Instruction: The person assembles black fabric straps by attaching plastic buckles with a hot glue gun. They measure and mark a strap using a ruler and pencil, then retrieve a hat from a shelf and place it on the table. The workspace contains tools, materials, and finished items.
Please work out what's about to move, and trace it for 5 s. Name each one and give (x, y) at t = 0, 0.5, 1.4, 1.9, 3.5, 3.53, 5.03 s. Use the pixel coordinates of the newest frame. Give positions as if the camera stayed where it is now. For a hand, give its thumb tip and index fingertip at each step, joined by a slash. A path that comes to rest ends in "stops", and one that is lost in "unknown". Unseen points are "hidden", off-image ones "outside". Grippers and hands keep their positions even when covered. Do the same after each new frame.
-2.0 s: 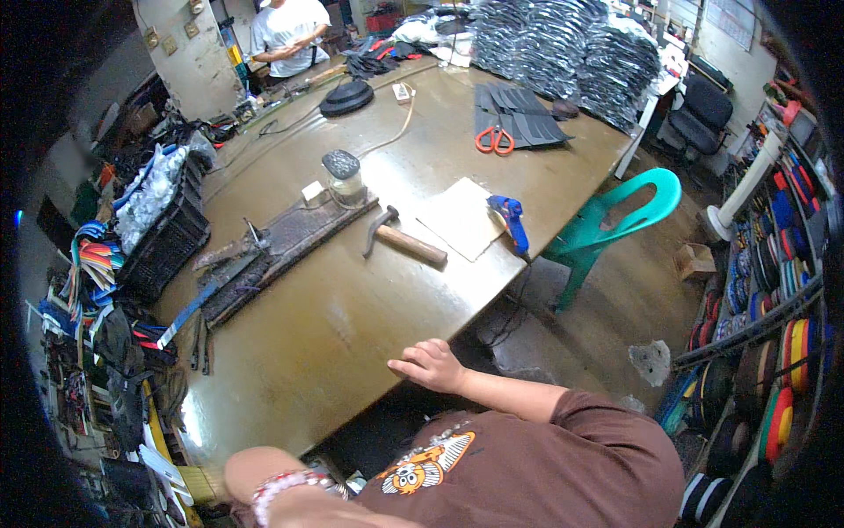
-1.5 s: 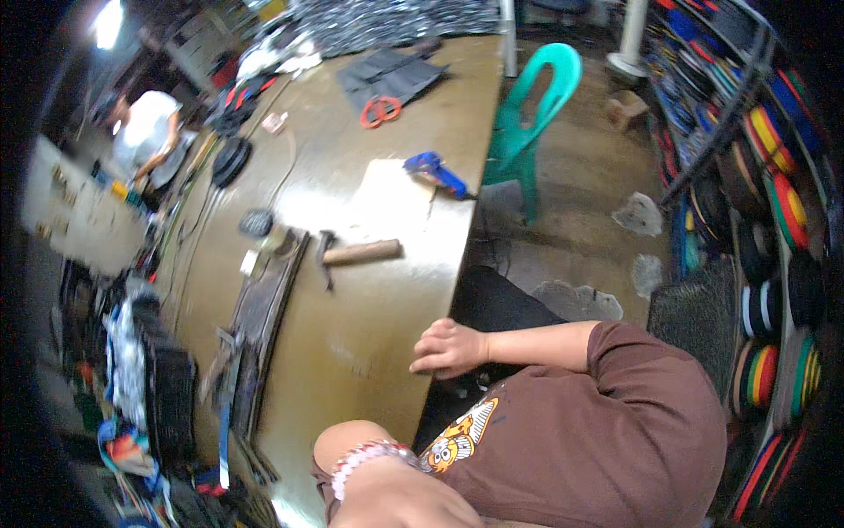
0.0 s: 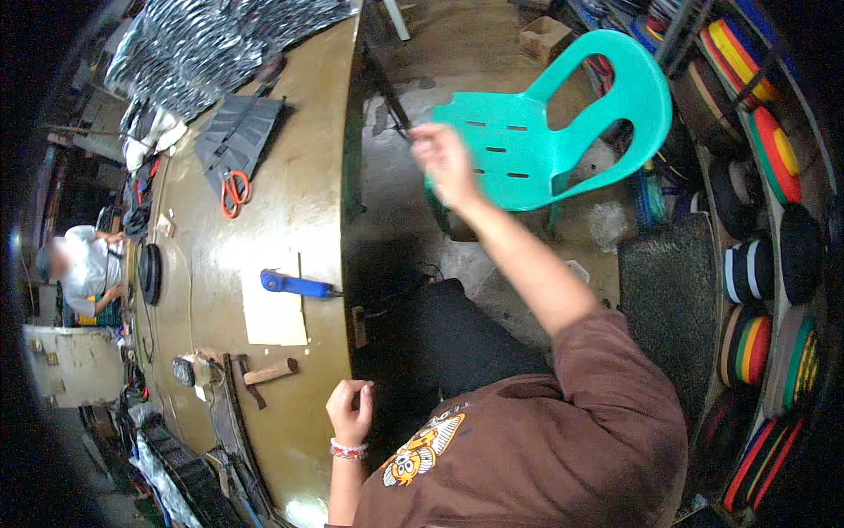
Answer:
wooden drawer: hidden (370, 131) (417, 117) (357, 126) hidden hidden hidden
left hand: (363, 386)/(364, 387) (358, 386)/(362, 387) (350, 389)/(354, 394) (359, 388)/(361, 390) (433, 328)/(437, 309) (434, 327)/(438, 310) (465, 336)/(478, 327)
right hand: (436, 140)/(436, 128) (384, 168)/(390, 161) (472, 142)/(479, 155) (318, 182)/(351, 166) (620, 497)/(621, 509) (621, 497)/(621, 509) (592, 501)/(608, 512)

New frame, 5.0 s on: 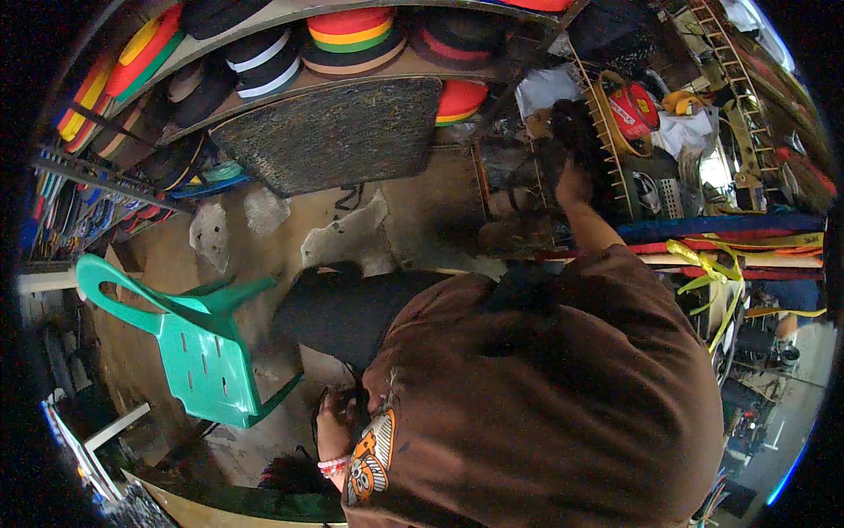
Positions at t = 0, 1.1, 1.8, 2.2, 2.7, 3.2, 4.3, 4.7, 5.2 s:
left hand: (349, 406)/(340, 392) (353, 403)/(337, 382) (357, 404)/(339, 383) (361, 389)/(341, 376) (361, 375)/(344, 364) (360, 377)/(338, 368) unknown
right hand: (558, 181)/(574, 156) (645, 194)/(649, 192) (638, 135)/(643, 125) (339, 319)/(312, 280) (330, 339)/(300, 314) (306, 300)/(304, 294) unknown

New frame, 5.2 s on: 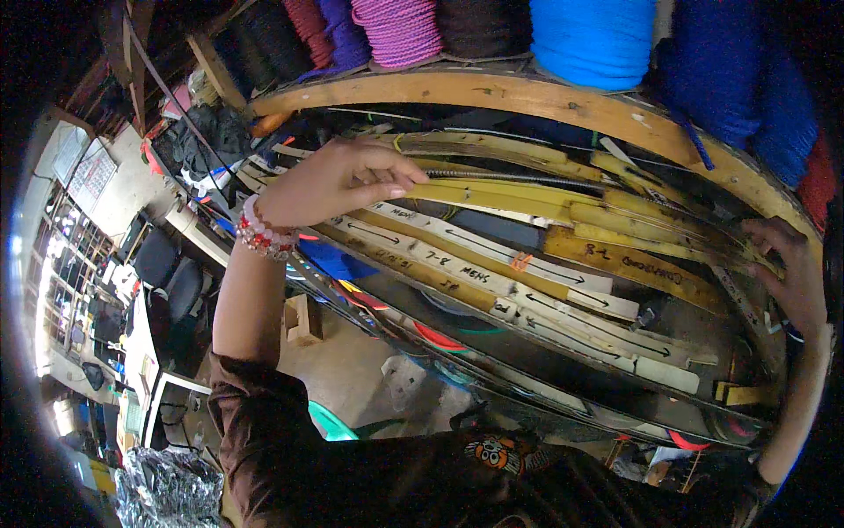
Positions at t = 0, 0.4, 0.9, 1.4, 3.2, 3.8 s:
cream template strip marked 7-8 MENS: (458, 265) (458, 265) (467, 276) (477, 179) hidden hidden
cream and yellow ruler strip marked FORESTER: hidden hidden hidden (473, 274) (307, 502) outside
left hand: (402, 190)/(416, 173) (341, 196)/(355, 179) (405, 262)/(429, 242) (392, 173)/(414, 153) (190, 417)/(168, 381) outside/(280, 516)
right hand: (757, 278)/(753, 229) (763, 265)/(760, 219) (788, 217)/(786, 198) (788, 215)/(786, 196) (734, 398)/(739, 361) (711, 277)/(727, 260)

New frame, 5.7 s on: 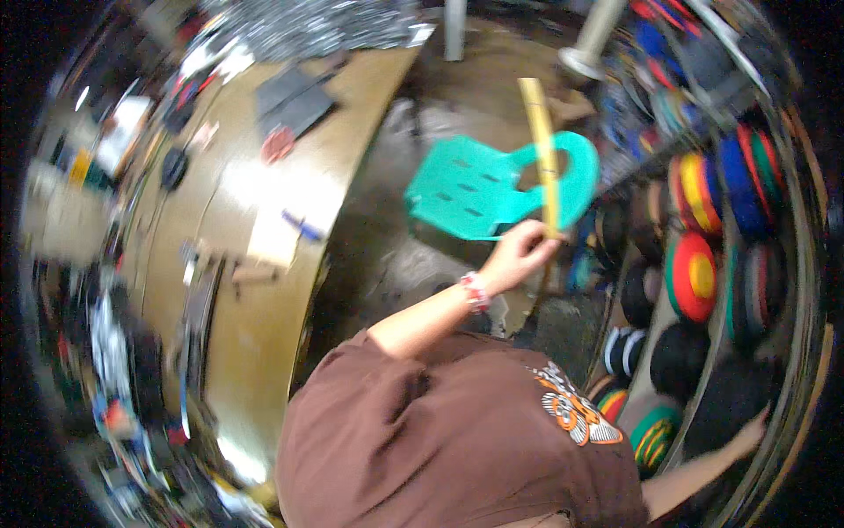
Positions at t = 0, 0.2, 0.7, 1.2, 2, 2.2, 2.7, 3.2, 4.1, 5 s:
cream and yellow ruler strip marked FORESTER: (551, 218) (501, 210) (236, 377) (253, 382) (239, 379) stops
roll of black webbing strap: hidden hidden (474, 269) (281, 336) (268, 339) (265, 338) (264, 321) (239, 311) (193, 368) (228, 354)
wooden-handled hammer: (253, 275) (253, 275) (253, 275) (249, 279) (350, 148) (343, 158) (330, 158) stops
left hand: (553, 248)/(555, 240) (507, 231)/(509, 221) (234, 336)/(221, 315) (265, 394)/(250, 382) (309, 354)/(264, 343) (302, 340)/(257, 340) (297, 322)/(250, 324) (242, 330)/(241, 333) (203, 361)/(199, 361) (238, 350)/(234, 353)
right hand: (760, 416)/(774, 417) (772, 399)/(783, 402) (499, 251)/(493, 234) (288, 307)/(279, 290) (353, 159)/(367, 155) (347, 165)/(357, 149) (258, 291)/(254, 281) (248, 304)/(241, 290) (207, 345)/(203, 338) (212, 250)/(213, 248)

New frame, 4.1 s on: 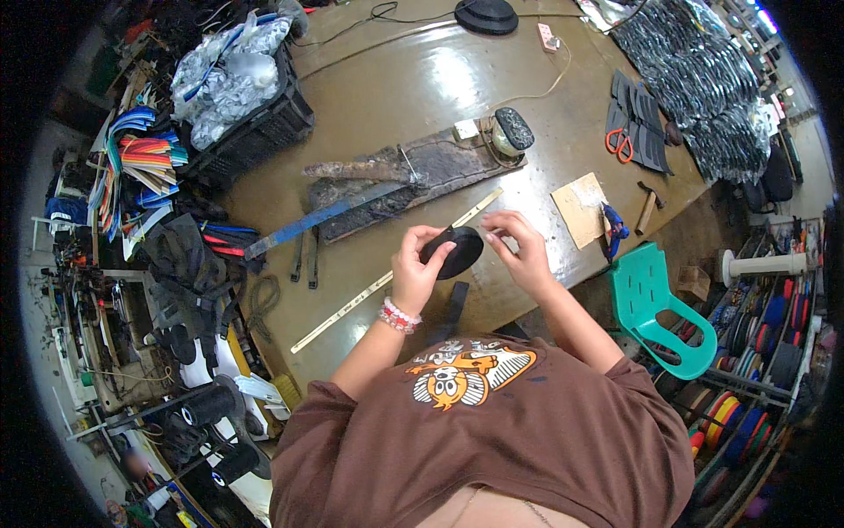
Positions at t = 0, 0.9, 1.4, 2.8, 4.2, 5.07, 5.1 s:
roll of black webbing strap: (454, 251) (486, 260) (480, 287) (559, 102) (572, 122) stops
left hand: (447, 243)/(439, 237) (463, 255)/(455, 253) (428, 277)/(426, 273) (436, 291)/(432, 285) (501, 487)/(573, 452) (450, 505)/(456, 480) (439, 503)/(447, 482)
right hand: (484, 241)/(485, 229) (500, 134)/(499, 132) (480, 285)/(486, 293) (518, 364)/(515, 360) (431, 312)/(424, 307) (265, 390)/(263, 387) (263, 391)/(261, 388)

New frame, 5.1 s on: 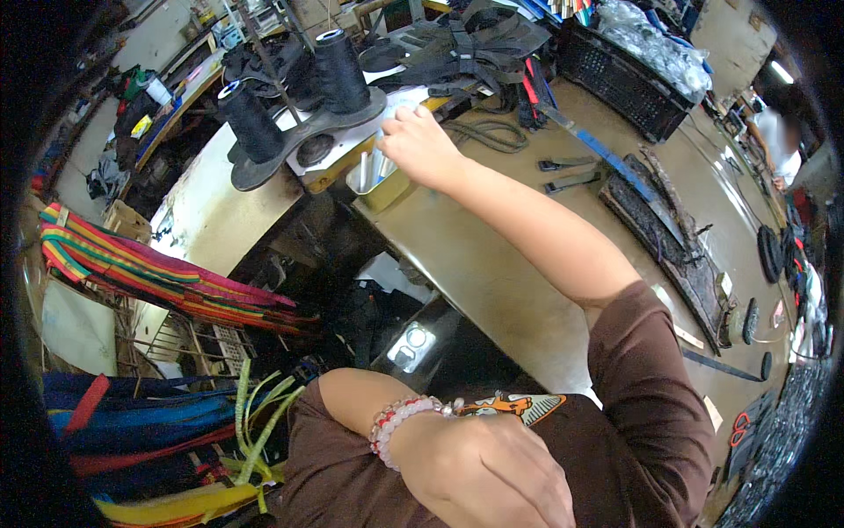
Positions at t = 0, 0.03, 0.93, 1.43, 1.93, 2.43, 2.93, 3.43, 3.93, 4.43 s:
cream and yellow ruler strip marked FORESTER: (686, 335) (686, 335) (686, 335) (686, 335) (686, 335) (715, 328) (656, 275) (637, 281) (600, 245) (597, 291)
yellow pencil: hidden hidden hidden (613, 346) (684, 384) (657, 347) (617, 301) (635, 349) (658, 339) hidden
left hand: outside outside/(545, 527) (231, 274)/(250, 273) (569, 343)/(572, 335) (597, 316)/(606, 312) (502, 258)/(509, 251) (491, 237)/(495, 223) (596, 265)/(606, 261) (717, 230)/(715, 226) (559, 255)/(568, 259)
right hand: (392, 152)/(393, 150) (387, 150)/(389, 148) (353, 159)/(354, 151) (583, 324)/(588, 317) (687, 366)/(691, 359) (664, 333)/(664, 323) (611, 277)/(613, 274) (615, 336)/(627, 304) (648, 334)/(646, 306) (707, 281)/(710, 280)

